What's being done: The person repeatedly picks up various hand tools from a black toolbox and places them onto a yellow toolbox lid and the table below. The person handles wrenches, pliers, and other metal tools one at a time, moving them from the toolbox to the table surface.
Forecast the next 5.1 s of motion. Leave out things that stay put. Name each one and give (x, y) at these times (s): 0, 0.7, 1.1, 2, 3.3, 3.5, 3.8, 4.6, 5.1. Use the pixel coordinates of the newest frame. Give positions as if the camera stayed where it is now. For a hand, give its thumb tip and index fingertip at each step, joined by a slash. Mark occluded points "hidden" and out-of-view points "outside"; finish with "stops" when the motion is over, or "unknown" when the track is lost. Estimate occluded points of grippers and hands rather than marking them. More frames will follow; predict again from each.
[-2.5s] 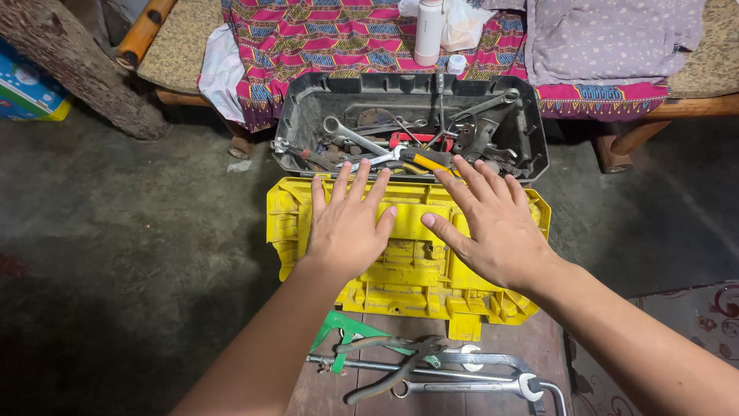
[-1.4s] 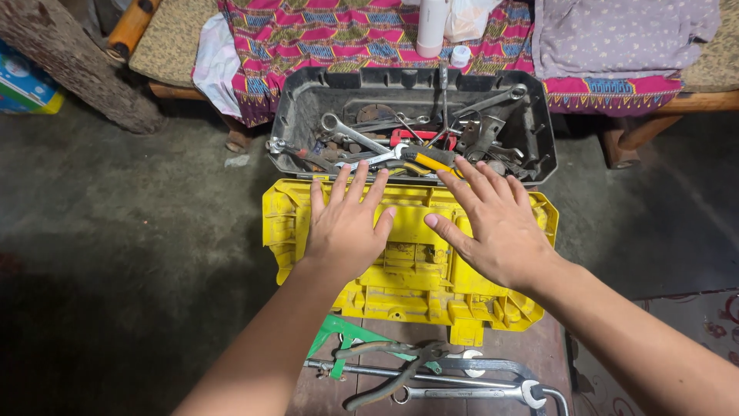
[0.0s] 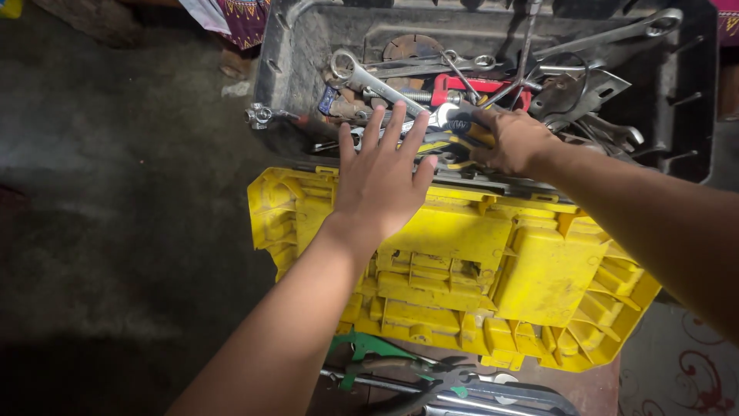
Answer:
yellow soldering iron with black cord: (477, 135) (489, 131) (569, 137) outside (480, 122) (474, 130) (477, 125) (583, 99) (588, 123)
hammer with black and blue grip: (504, 134) (504, 134) (504, 134) (504, 134) hidden hidden hidden (492, 110) (504, 129)
large silver combination wrench: (390, 94) (390, 94) (390, 94) (390, 94) (390, 94) (390, 94) (390, 94) (390, 94) (434, 129)
left hand: (430, 159)/(422, 112) (450, 161)/(442, 109) (456, 168)/(446, 114) (486, 217)/(491, 144) (464, 165)/(469, 109) (465, 158)/(470, 103) (467, 155)/(472, 99) (443, 148)/(457, 73) (413, 109)/(413, 100)
right hand: (471, 159)/(470, 109) (485, 143)/(494, 128) (562, 127)/(574, 120) outside (474, 137)/(477, 116) (465, 149)/(481, 111) (471, 147)/(492, 125) (537, 141)/(565, 158) (552, 170)/(593, 180)

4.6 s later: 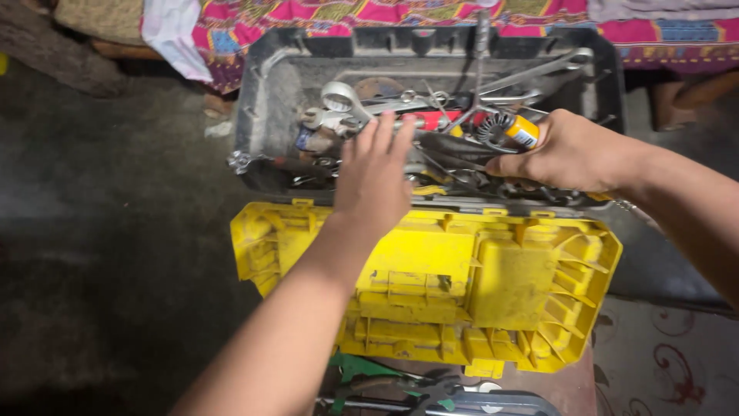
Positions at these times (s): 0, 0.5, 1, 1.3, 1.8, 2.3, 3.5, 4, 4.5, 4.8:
yellow soldering iron with black cord: (527, 134) (530, 157) (544, 165) (548, 119) outside outside (489, 386) hidden hidden hidden
hammer with black and blue grip: (445, 148) (454, 166) (466, 176) (469, 176) (527, 206) outside (427, 386) (467, 380) stops
large silver combination wrench: (360, 113) (402, 161) (412, 175) (416, 173) (409, 248) outside (421, 402) (409, 406) (447, 404) (447, 404)
left hand: (408, 181)/(412, 113) (377, 147)/(378, 137) (379, 172)/(382, 152) (363, 161)/(370, 149) (317, 294)/(332, 258) outside outside/(371, 398) outside/(379, 398) (434, 382)/(428, 330) (501, 341)/(493, 327)
right hand: (491, 173)/(520, 187) (505, 200)/(544, 208) (513, 208)/(549, 217) (519, 179)/(556, 185) (642, 209)/(625, 175) outside/(529, 404) (475, 390)/(483, 353) outside/(463, 359) (470, 354)/(481, 337) (446, 299)/(444, 291)

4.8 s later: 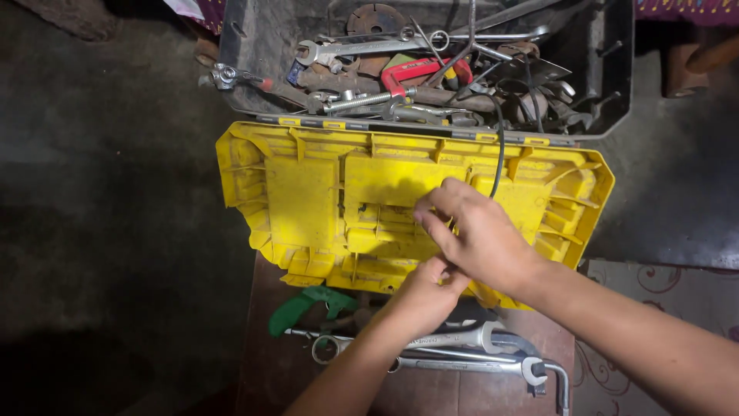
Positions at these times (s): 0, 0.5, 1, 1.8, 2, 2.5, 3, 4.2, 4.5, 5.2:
yellow soldering iron with black cord: hidden (448, 275) (444, 229) (484, 269) (465, 345) outside (403, 370) (411, 371) stops
Y-shaped socket wrench: (471, 44) (471, 44) (454, 42) outside (550, 179) (359, 374) (361, 344) (372, 320) stops
flat metal plate with holes: (533, 72) (503, 67) (480, 67) (556, 119) (532, 238) (393, 377) (392, 347) (421, 338) stops
medium silver combination wrench: hidden hidden hidden hidden hidden hidden hidden hidden (544, 97) (508, 91)
left hand: (475, 268)/(470, 261) (437, 187)/(450, 208) (426, 142)/(442, 153) (449, 139)/(471, 150) (397, 236)/(443, 229) (318, 387)/(377, 351) (353, 350)/(378, 338) (384, 358)/(395, 357) (416, 189)/(420, 179) (429, 135)/(438, 126)
right hand: (423, 222)/(422, 216) (509, 91)/(502, 60) (493, 66)/(504, 61) (672, 126)/(669, 101) (659, 292)/(645, 258) outside/(442, 403) (414, 359)/(411, 352) (471, 288)/(466, 270) (528, 111)/(534, 89) (491, 132)/(523, 90)

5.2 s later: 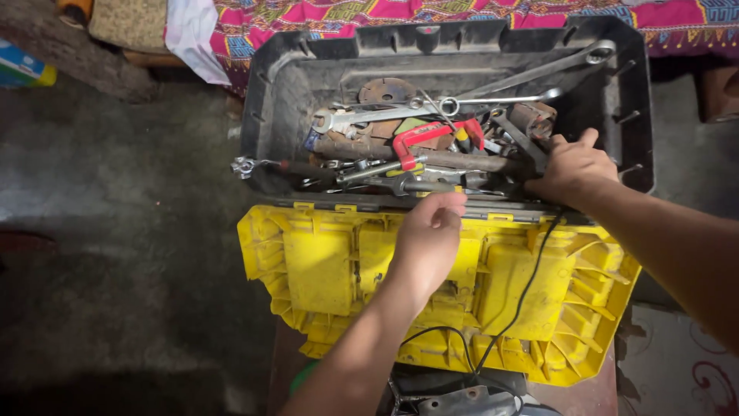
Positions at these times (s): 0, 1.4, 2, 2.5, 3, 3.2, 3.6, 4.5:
medium silver combination wrench: (543, 148) (403, 372) outside (405, 411) (435, 407) stops
left hand: (454, 211)/(464, 198) (366, 305)/(403, 272) outside/(368, 395) (357, 400)/(369, 390) (372, 394)/(381, 385) (384, 378)/(390, 373) (407, 229)/(411, 214) (412, 182)/(389, 163)
right hand: (525, 190)/(560, 145) outside/(455, 385) outside outside/(448, 408) (477, 415)/(463, 392) (466, 396)/(458, 374) (508, 220)/(503, 199) (514, 178)/(533, 158)

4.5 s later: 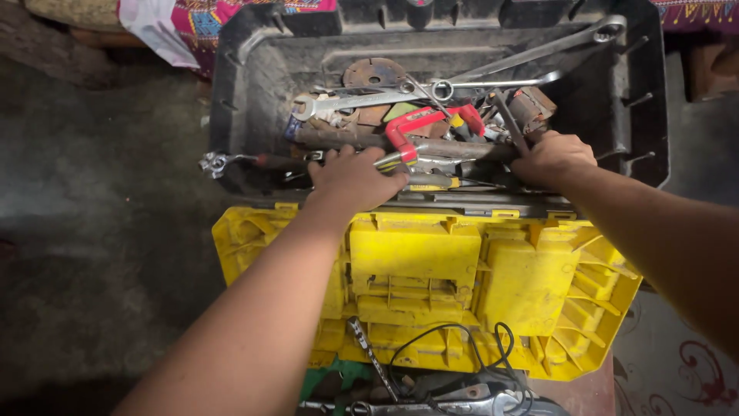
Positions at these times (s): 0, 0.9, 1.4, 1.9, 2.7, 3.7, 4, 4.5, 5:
red C-clamp: (418, 121) (441, 124) (553, 283) outside outside outside stops
dark steel wrench: (513, 127) (545, 99) (521, 290) outside outside outside stops
black and yellow screwdriver: (458, 125) (458, 125) (458, 125) (458, 125) (458, 125) (458, 125) (458, 125) (510, 126) (485, 218)
left hand: (403, 178)/(375, 156) (378, 161)/(372, 161) (386, 306)/(386, 295) outside outside outside (372, 333)/(377, 318) (401, 273)/(408, 250) (441, 286)/(446, 211)
right hand: (510, 166)/(529, 142) (568, 134)/(572, 131) (579, 297)/(559, 233) outside outside (521, 396)/(509, 366) (553, 192)/(550, 172) (526, 120)/(528, 116) (599, 250)/(569, 246)

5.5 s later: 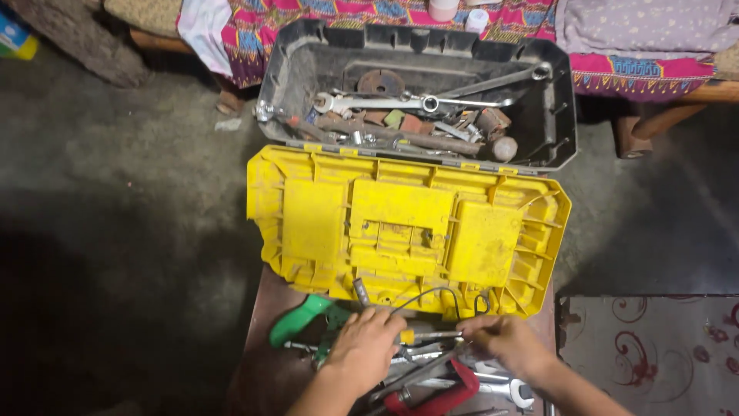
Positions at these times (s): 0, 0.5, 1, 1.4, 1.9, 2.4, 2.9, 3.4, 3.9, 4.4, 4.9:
silver open-end wrench: (411, 149) (411, 149) (411, 149) (411, 149) (382, 139) (385, 147) (397, 109) (413, 112) (404, 112) (424, 107) (441, 259)
adjustable wrench with red and gray grip: (307, 128) (307, 128) (307, 128) (307, 128) (318, 131) (328, 133) (339, 136) (331, 130) (337, 115) (354, 130) (389, 299)
left hand: (395, 348)/(401, 327) (375, 371)/(397, 330) (388, 205)/(393, 176) (363, 139)/(365, 117) (317, 142)/(314, 138) (315, 142)/(314, 140) (319, 141)/(319, 142) (319, 140)/(319, 128) (322, 132)/(317, 125) (340, 163)/(346, 137) (370, 318)/(379, 281)
right hand: (467, 332)/(460, 333) (458, 348)/(462, 324) (444, 157)/(440, 151) (409, 152)/(412, 131) (383, 141)/(396, 145) (405, 138)/(408, 146) (425, 103)/(429, 115) (442, 105)/(444, 118) (435, 109)/(440, 121) (472, 105)/(475, 118) (495, 253)/(500, 270)

